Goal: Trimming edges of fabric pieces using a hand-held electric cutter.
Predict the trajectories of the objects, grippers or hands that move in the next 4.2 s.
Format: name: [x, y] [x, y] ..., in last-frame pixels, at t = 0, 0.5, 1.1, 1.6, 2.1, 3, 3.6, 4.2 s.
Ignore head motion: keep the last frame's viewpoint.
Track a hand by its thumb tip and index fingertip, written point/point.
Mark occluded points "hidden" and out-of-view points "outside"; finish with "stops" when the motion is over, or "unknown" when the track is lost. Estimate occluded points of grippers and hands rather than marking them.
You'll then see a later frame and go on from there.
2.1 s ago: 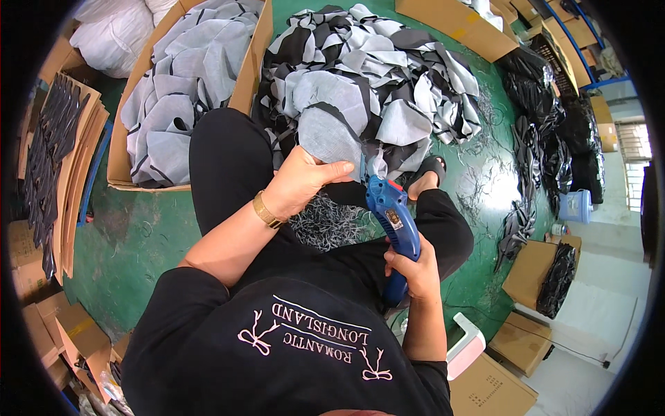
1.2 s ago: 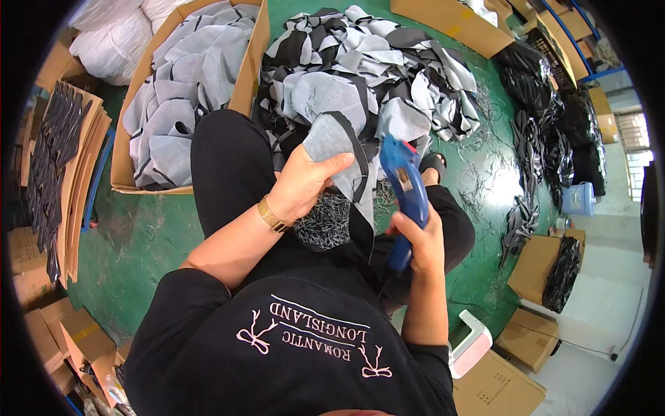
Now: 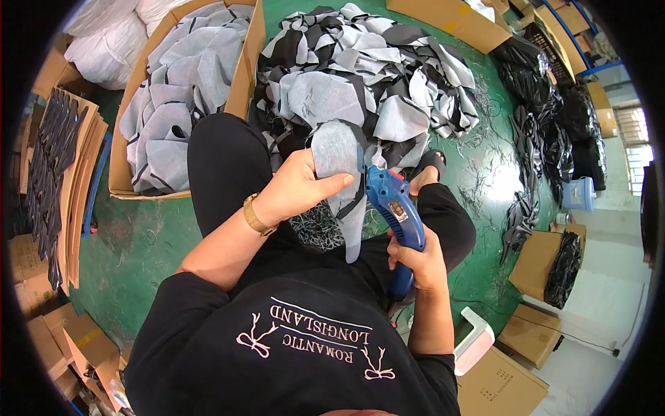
blue electric cutter: [399, 211] [393, 148] [399, 219] [402, 202] [399, 217] [411, 203] [402, 214] [401, 215]
grey and black fabric piece: [339, 166] [354, 179] [344, 179] [349, 168] [342, 170] [347, 168] [343, 167] [342, 165]
left hand: [348, 181]/[351, 170] [367, 184]/[374, 165] [360, 146]/[370, 136] [362, 153]/[372, 138] [359, 148]/[362, 120] [348, 138]/[359, 134] [354, 156]/[355, 149] [351, 167]/[349, 159]
right hand: [391, 250]/[391, 231] [375, 190]/[387, 170] [395, 256]/[390, 239] [401, 243]/[391, 227] [399, 254]/[390, 240] [400, 239]/[405, 222] [394, 249]/[396, 232] [393, 251]/[394, 233]

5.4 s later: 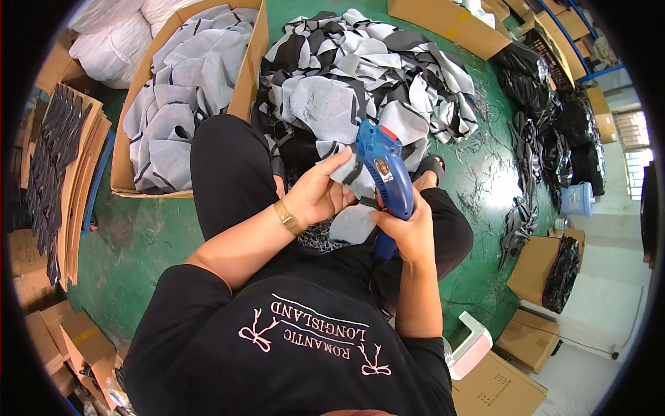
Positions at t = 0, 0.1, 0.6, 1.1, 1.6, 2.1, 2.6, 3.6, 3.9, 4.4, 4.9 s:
blue electric cutter: [388, 173] [396, 174] [405, 219] [404, 218] [414, 217] [428, 184] [400, 227] [408, 212] [431, 164] [418, 177] [399, 230]
grey and black fabric piece: [351, 185] [351, 181] [343, 148] [342, 149] [352, 160] [358, 169] [346, 144] [349, 155] [368, 164] [361, 181] [359, 162]
left hand: [345, 150]/[368, 155] [346, 145]/[363, 147] [358, 152]/[359, 139] [356, 159]/[360, 144] [360, 176]/[367, 164] [362, 180]/[372, 168] [355, 153]/[359, 137] [361, 170]/[366, 150] [373, 190]/[381, 171] [362, 162]/[370, 152] [359, 170]/[374, 155]
right hand: [375, 215]/[384, 193] [382, 215]/[391, 195] [395, 254]/[397, 238] [392, 255]/[393, 238] [409, 256]/[411, 237] [414, 222]/[412, 204] [389, 260]/[396, 243] [396, 248]/[397, 231] [407, 199]/[420, 181] [403, 215]/[407, 195] [397, 264]/[389, 251]

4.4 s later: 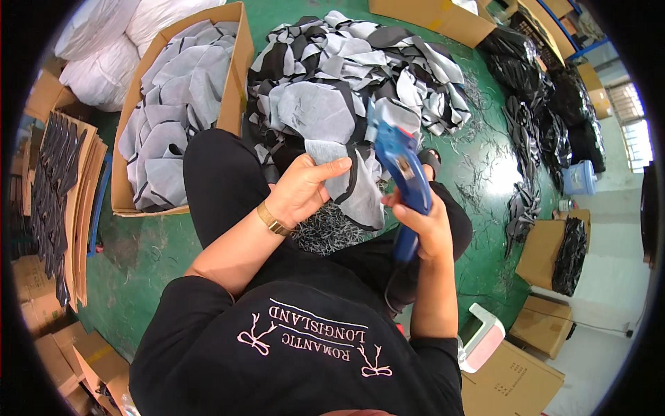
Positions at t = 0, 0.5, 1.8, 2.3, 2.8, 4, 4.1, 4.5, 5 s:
blue electric cutter: [405, 172] [392, 227] [386, 162] [406, 226] [397, 233] [405, 187] [398, 173] [400, 186] [390, 222]
grey and black fabric piece: [348, 181] [344, 162] [358, 190] [341, 176] [336, 166] [351, 187] [356, 193] [345, 194] [334, 185]
left hand: [346, 162]/[354, 151] [344, 170]/[359, 154] [361, 193]/[370, 186] [343, 161]/[349, 151] [344, 168]/[348, 153] [352, 207]/[364, 184] [359, 208]/[369, 189] [341, 172]/[350, 171] [340, 165]/[346, 166]
right hand: [393, 211]/[396, 190] [393, 262]/[385, 248] [370, 199]/[384, 178] [397, 259]/[402, 239] [393, 266]/[400, 247] [389, 224]/[395, 207] [378, 211]/[392, 194] [386, 221]/[391, 205] [387, 257]/[387, 239]

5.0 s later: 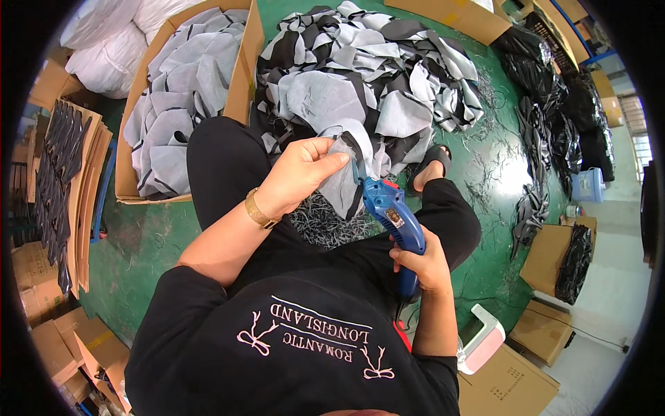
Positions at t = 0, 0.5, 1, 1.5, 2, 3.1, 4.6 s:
blue electric cutter: [398, 219] [401, 220] [402, 201] [445, 164] [443, 153] [407, 154] [411, 215]
grey and black fabric piece: [342, 179] [337, 189] [332, 197] [190, 55] hidden hidden hidden
grey and black fabric piece: hidden hidden hidden hidden [309, 157] [369, 158] [356, 132]
left hand: [349, 158]/[355, 160] [343, 175]/[337, 178] [338, 183]/[338, 181] [160, 86]/[157, 85] [327, 140]/[322, 130] [360, 138]/[379, 144] [375, 152]/[377, 145]
right hand: [392, 255]/[394, 236] [398, 258]/[396, 238] [399, 239]/[394, 223] [440, 199]/[432, 183] [442, 185]/[431, 174] [396, 180]/[398, 166] [399, 249]/[405, 232]

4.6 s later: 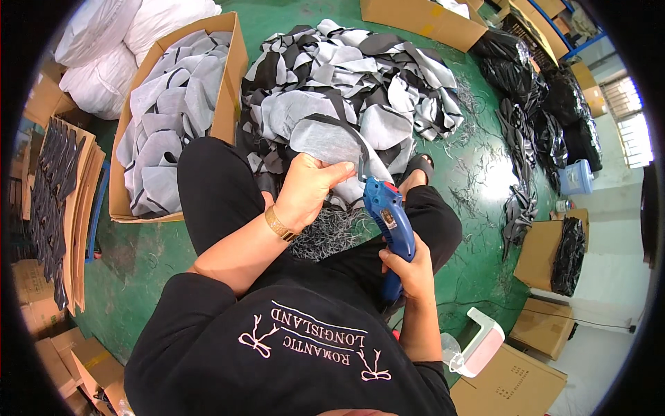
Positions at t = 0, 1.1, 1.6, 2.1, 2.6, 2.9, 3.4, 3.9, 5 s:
blue electric cutter: [392, 222] [402, 164] [399, 210] [390, 217] [389, 222] [389, 222] [412, 202] [383, 159] [397, 211]
grey and black fabric piece: [332, 146] [353, 167] [330, 145] [327, 143] [326, 142] [329, 146] [349, 158] [351, 189] [333, 177]
left hand: [351, 163]/[352, 156] [357, 199]/[368, 172] [343, 164]/[341, 142] [344, 167]/[340, 135] [341, 163]/[335, 136] [344, 163]/[340, 142] [358, 190]/[360, 157] [363, 179]/[367, 164] [344, 161]/[350, 148]
right hand: [382, 254]/[387, 238] [381, 204]/[396, 185] [387, 243]/[393, 226] [383, 253]/[386, 235] [382, 255]/[387, 236] [381, 254]/[386, 236] [399, 233]/[404, 216] [374, 203]/[384, 179] [395, 247]/[386, 233]

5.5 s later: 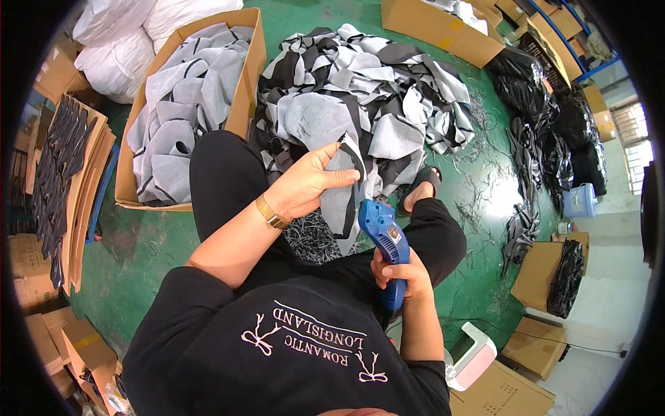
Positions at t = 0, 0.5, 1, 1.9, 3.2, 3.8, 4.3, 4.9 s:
blue electric cutter: [390, 238] [399, 231] [395, 234] [395, 231] [394, 176] [382, 184] [398, 219] [387, 231]
grey and black fabric piece: [343, 193] [345, 180] [344, 177] [335, 195] [345, 226] [348, 214] [332, 160] [330, 159]
left hand: [358, 173]/[362, 150] [351, 163]/[350, 149] [352, 173]/[352, 153] [335, 206]/[350, 191] [360, 185]/[378, 203] [359, 194]/[367, 187] [336, 152]/[344, 151] [347, 170]/[350, 156]
right hand: [388, 273]/[379, 258] [391, 266]/[394, 250] [386, 266]/[390, 249] [390, 267]/[390, 248] [388, 203]/[387, 192] [365, 218]/[380, 196] [385, 251]/[390, 234] [376, 264]/[379, 248]

